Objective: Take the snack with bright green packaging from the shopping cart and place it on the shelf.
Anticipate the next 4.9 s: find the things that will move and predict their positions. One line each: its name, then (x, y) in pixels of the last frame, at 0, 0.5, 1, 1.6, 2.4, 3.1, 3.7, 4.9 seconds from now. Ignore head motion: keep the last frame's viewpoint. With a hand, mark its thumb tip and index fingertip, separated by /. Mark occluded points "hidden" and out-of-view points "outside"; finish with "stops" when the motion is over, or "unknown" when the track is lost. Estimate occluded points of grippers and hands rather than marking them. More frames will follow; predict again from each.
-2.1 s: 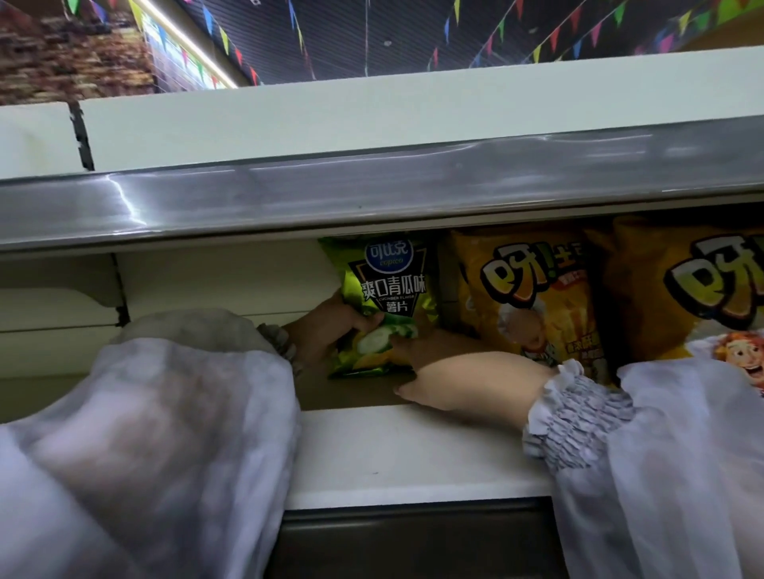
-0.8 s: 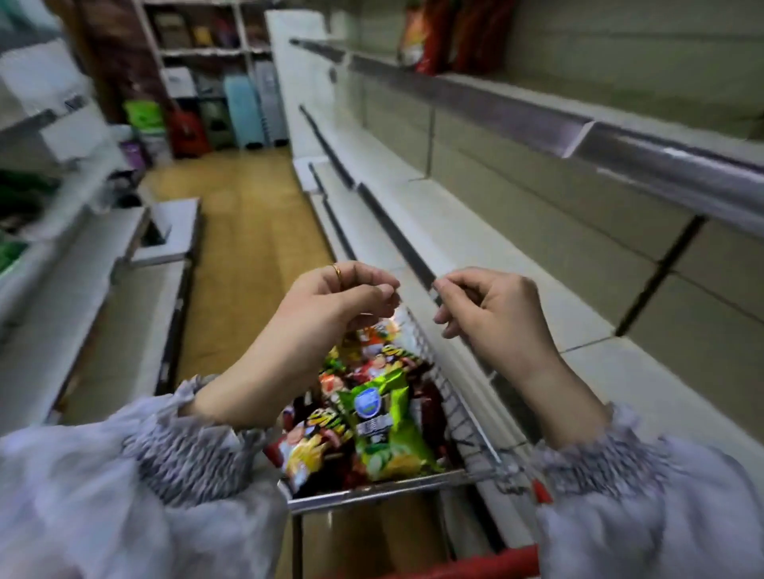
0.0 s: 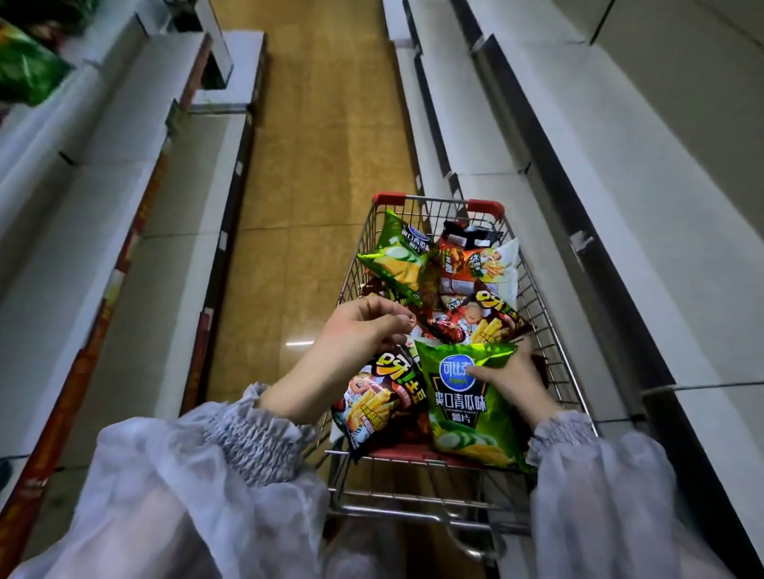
bright green cucumber chip bag: (468, 400) (471, 393) (474, 308) (312, 258) (321, 258) (327, 263) (442, 215) hidden
bright green cucumber chip bag: (400, 253) (400, 253) (400, 253) (400, 253) (396, 249) (415, 228) outside hidden
left hand: (406, 320)/(413, 319) (413, 324)/(417, 319) (459, 338)/(434, 295) (308, 264)/(310, 250) (323, 259)/(319, 249) (339, 270)/(331, 250) (431, 232)/(436, 198) unknown
right hand: (464, 373)/(522, 340) (457, 376)/(502, 357) (494, 279)/(482, 259) (436, 239)/(430, 256) (394, 256)/(396, 267) (417, 264)/(429, 261) outside unknown

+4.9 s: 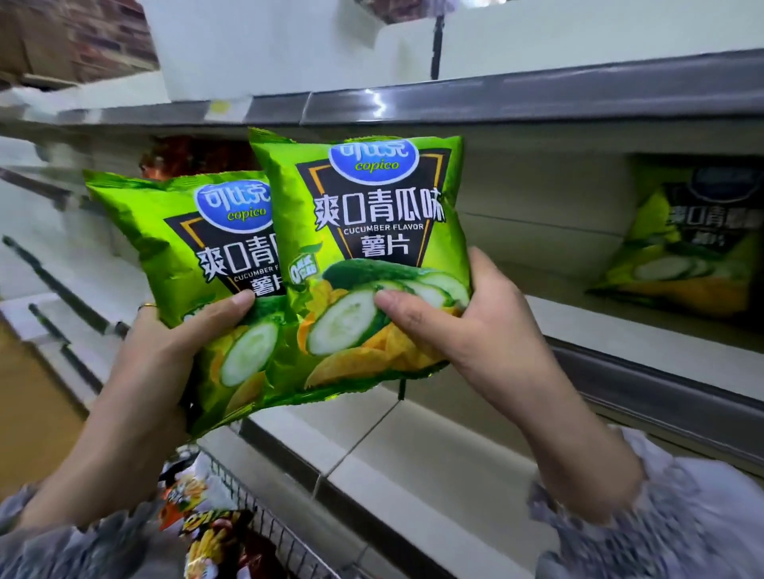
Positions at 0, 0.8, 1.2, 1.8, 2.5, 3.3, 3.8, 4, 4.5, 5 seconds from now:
bright green cucumber chip bag: (224, 289) (555, 255) (615, 226) hidden hidden hidden hidden hidden hidden hidden
bright green cucumber chip bag: (365, 263) outside outside (763, 267) (754, 262) (730, 258) (719, 259) (722, 259) (738, 260) (717, 282)
left hand: (257, 306)/(260, 282) (587, 243)/(600, 260) (651, 248)/(657, 256) (645, 243)/(651, 248) (652, 170)/(676, 204) (700, 172)/(655, 183) (695, 252)/(684, 211) (711, 258)/(691, 212) (701, 236)/(652, 213) (463, 306)/(471, 323)
right hand: (382, 299)/(410, 262) outside outside (760, 306)/outside (651, 301)/(716, 204) (662, 304)/(727, 209) (679, 321)/(752, 236) (677, 321)/(753, 232) (690, 301)/(759, 231) (501, 307)/(490, 315)

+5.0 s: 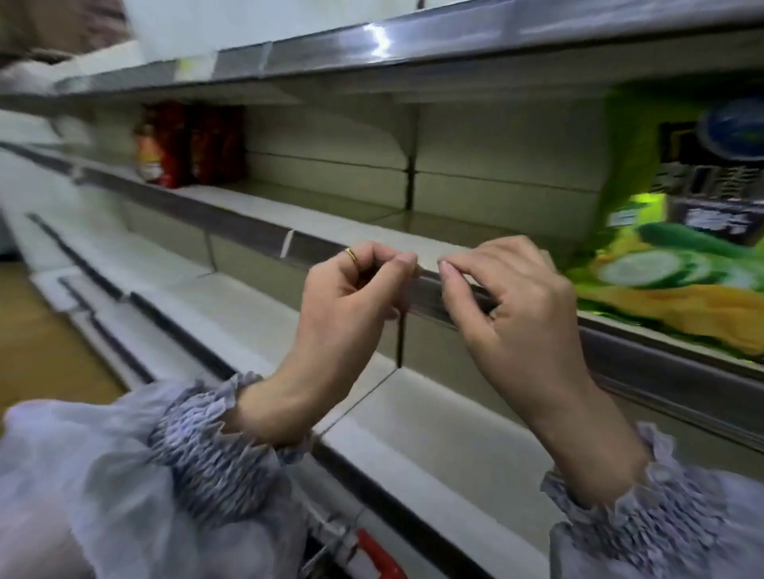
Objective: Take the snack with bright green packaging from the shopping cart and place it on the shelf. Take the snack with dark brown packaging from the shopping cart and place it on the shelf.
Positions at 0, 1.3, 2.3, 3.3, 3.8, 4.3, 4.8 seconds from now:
dark brown potato snack bag: hidden outside outside (5, 530) (3, 520) outside outside
dark brown potato snack bag: hidden (182, 506) (182, 506) (191, 497) (192, 492) (137, 440) (161, 330)
left hand: (416, 261)/(419, 277) outside/(2, 545) (37, 554)/(35, 557) (19, 517)/outside (9, 502)/outside outside (11, 346)/(11, 336)
right hand: (452, 261)/(445, 271) (132, 495)/(135, 502) outside (179, 500)/(214, 505) (168, 505)/(209, 508) (126, 461)/(151, 441) (127, 372)/(186, 334)

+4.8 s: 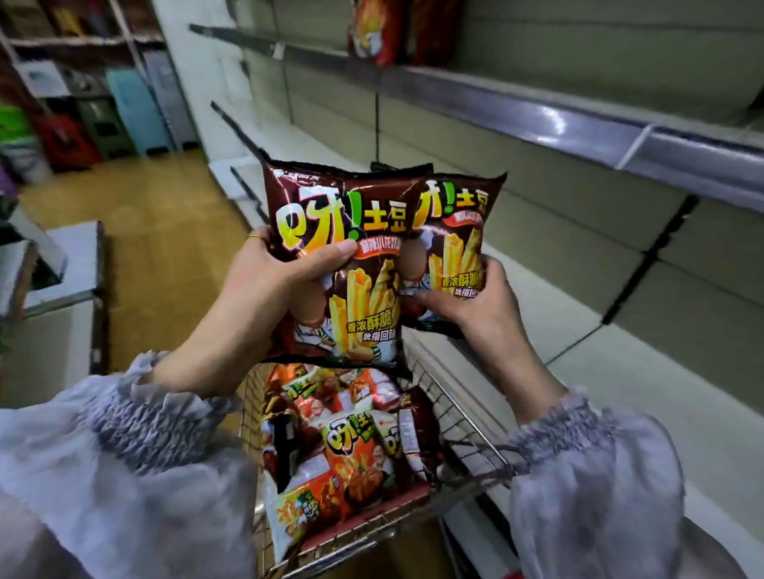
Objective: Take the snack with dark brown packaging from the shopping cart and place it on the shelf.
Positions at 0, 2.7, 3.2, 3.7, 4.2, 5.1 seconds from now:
dark brown potato snack bag: (444, 248) outside outside outside outside outside
right hand: (411, 291)/(458, 256) outside outside outside outside outside

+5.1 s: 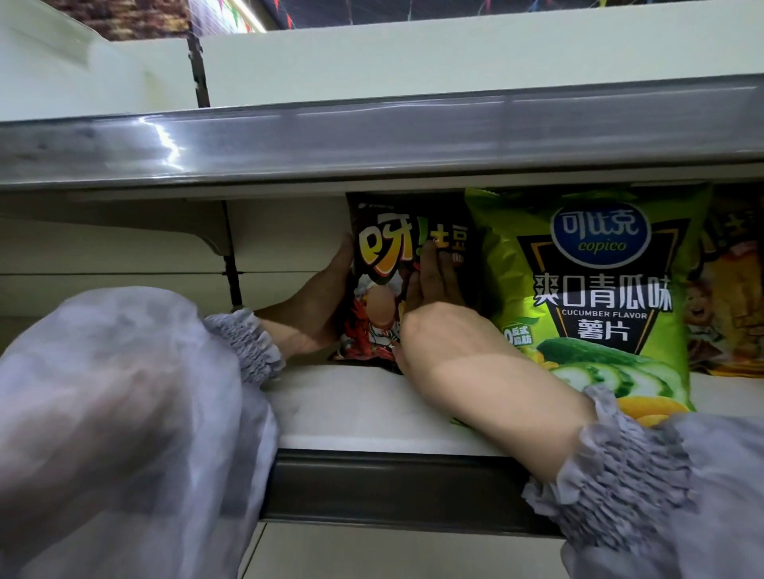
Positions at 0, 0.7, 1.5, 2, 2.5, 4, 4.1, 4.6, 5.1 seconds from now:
bright green cucumber chip bag: (593, 304) (593, 304) (594, 307) (627, 308) (640, 340) stops
dark brown potato snack bag: (402, 281) (403, 279) (417, 291) (431, 296) (425, 292) stops
left hand: (351, 233)/(393, 263) (395, 303)/(421, 243) (422, 313)/(427, 240) (431, 314)/(436, 240) (379, 409)/(360, 369) unknown
right hand: (397, 324)/(412, 303) (412, 321)/(413, 305) (526, 395)/(526, 320) (554, 398)/(546, 316) (430, 447)/(406, 391) outside unknown

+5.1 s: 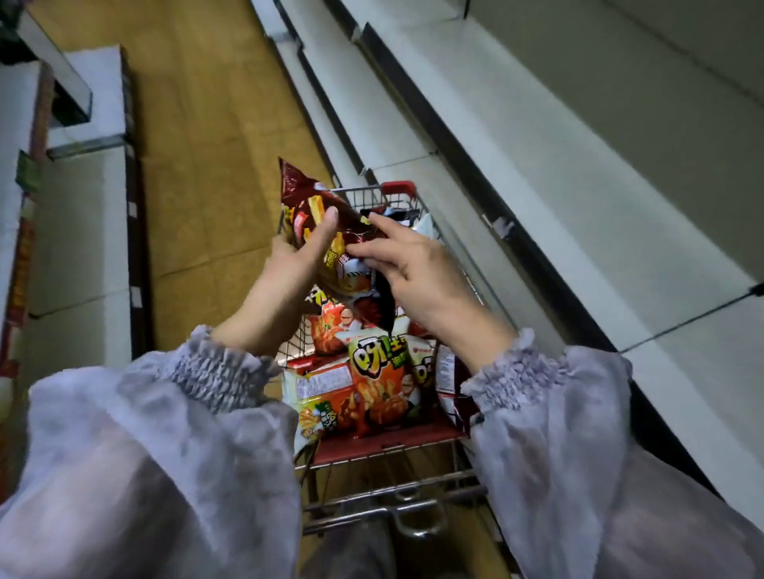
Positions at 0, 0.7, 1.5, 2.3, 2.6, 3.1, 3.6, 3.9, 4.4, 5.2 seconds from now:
dark brown potato snack bag: (328, 239) (338, 243) (321, 246) (382, 241) (438, 304) outside hidden hidden hidden hidden
dark brown potato snack bag: (454, 384) (454, 384) (429, 353) hidden hidden hidden hidden hidden hidden hidden
left hand: (344, 201)/(329, 231) (352, 252)/(348, 254) (348, 266)/(315, 254) (419, 262)/(340, 225) (463, 289)/(412, 261) outside/(575, 217) unknown
right hand: (371, 257)/(352, 241) (447, 307)/(461, 301) (427, 330)/(447, 320) (529, 149)/(519, 160) (601, 241)/(612, 158) unknown

